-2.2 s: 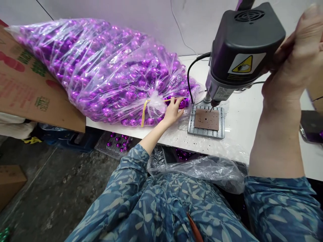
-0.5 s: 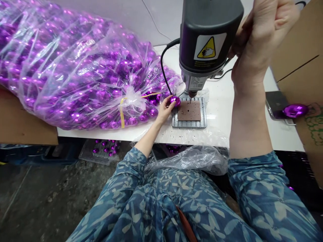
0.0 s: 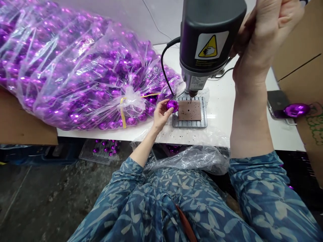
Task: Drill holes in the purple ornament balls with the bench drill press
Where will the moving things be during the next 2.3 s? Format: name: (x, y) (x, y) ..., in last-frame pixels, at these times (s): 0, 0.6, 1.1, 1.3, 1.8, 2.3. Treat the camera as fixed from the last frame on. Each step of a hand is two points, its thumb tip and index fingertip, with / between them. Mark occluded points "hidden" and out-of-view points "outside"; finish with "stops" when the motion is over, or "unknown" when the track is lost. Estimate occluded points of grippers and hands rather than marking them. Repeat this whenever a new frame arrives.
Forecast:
shiny purple ornament ball: (172, 106) (186, 104) (190, 108) stops
drill press feed lever: (239, 44) (238, 42) (237, 44) (237, 43) (236, 49) (228, 71)
left hand: (174, 106)/(170, 100) (186, 103)/(183, 98) (195, 113)/(192, 102) stops
right hand: outside/(260, 16) outside/(260, 17) outside/(260, 16) outside/(256, 15) outside/(249, 23) (264, 48)/(247, 81)

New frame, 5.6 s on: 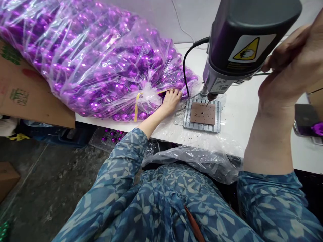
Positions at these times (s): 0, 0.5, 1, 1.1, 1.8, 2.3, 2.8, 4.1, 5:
shiny purple ornament ball: hidden (176, 94) (181, 104) (182, 105) (190, 112) (197, 105) (202, 108) (204, 111) (204, 111)
drill press feed lever: hidden hidden hidden (267, 75) (267, 76) (269, 68) (269, 67) (260, 77) (254, 82)
left hand: (178, 99)/(181, 94) (181, 100)/(179, 86) (176, 98)/(182, 97) (174, 98)/(183, 99) (190, 108)/(191, 107) (199, 107)/(196, 100) (204, 114)/(201, 103) (206, 117)/(204, 106) (206, 117)/(205, 106)

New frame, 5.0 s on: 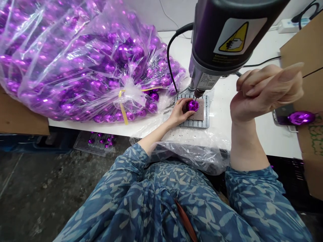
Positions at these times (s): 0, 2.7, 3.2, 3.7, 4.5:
shiny purple ornament ball: hidden hidden (166, 90) (181, 105) (193, 106)
drill press feed lever: (240, 75) hidden hidden (253, 68) (255, 58)
left hand: (195, 112)/(193, 100) (165, 94)/(164, 94) (163, 88)/(161, 79) (183, 106)/(178, 99) (197, 113)/(195, 101)

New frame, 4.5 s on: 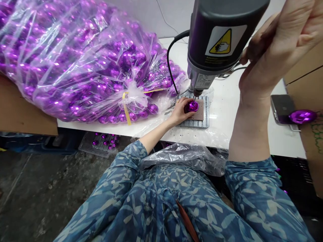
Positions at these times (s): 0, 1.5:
drill press feed lever: (244, 59) (232, 78)
right hand: outside/(272, 21) (251, 88)/(240, 94)

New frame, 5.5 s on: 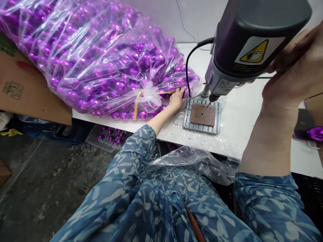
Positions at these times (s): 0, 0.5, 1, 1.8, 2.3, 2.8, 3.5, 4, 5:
shiny purple ornament ball: hidden (174, 97) (192, 113) (196, 108) (201, 109) (204, 111) stops
drill press feed lever: hidden hidden (269, 79) (275, 70) (273, 70) (276, 69) (262, 80) (257, 85) (256, 86)
left hand: (183, 100)/(187, 89) (176, 99)/(175, 87) (193, 110)/(192, 111) (200, 110)/(196, 102) (203, 115)/(202, 103) (207, 119)/(205, 107) stops

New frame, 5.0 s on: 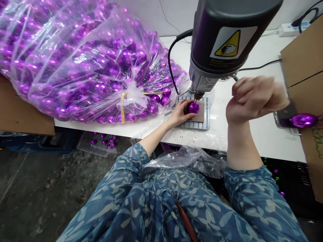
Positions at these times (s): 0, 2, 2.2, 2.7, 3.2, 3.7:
shiny purple ornament ball: hidden (168, 96) (176, 101) (186, 103) (191, 106) (193, 107)
drill press feed lever: (236, 79) (250, 68) (250, 69) (254, 61) (252, 61) (252, 61)
left hand: (196, 115)/(195, 102) (160, 91)/(166, 85) (170, 94)/(174, 92) (188, 104)/(186, 96) (193, 112)/(191, 99) (196, 114)/(194, 101)
right hand: (269, 78)/(248, 97) outside/(277, 28) outside/(283, 27) outside/(291, 33) outside/(282, 33) outside/(280, 29)

